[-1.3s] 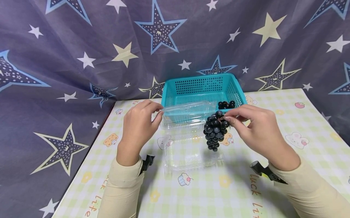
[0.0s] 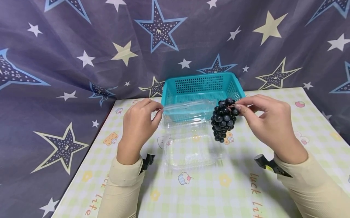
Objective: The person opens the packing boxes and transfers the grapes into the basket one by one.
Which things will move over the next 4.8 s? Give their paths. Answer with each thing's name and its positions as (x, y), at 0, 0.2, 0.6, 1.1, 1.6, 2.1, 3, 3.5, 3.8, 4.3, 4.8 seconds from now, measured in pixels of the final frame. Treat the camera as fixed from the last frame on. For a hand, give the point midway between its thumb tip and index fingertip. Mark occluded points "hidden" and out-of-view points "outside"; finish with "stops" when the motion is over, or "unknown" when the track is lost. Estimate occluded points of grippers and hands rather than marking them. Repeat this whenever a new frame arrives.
bunch of dark grapes: (224, 119) (225, 117) (225, 113) (228, 107) (233, 100) (236, 93) (233, 84) (229, 81) (226, 82) (221, 85) (218, 92)
right hand: (232, 105) (233, 103) (234, 99) (237, 91) (243, 83) (246, 75) (242, 64) (236, 63) (232, 63) (226, 69) (220, 79)

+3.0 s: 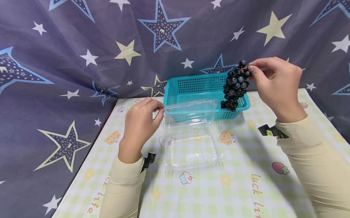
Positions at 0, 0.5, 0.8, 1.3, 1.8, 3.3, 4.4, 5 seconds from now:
bunch of dark grapes: (236, 85) (232, 81) (229, 82) (224, 86) (222, 92) (217, 101) (217, 103) (217, 104)
right hand: (246, 64) (240, 63) (235, 64) (230, 69) (223, 79) (218, 93) (224, 99) (226, 101)

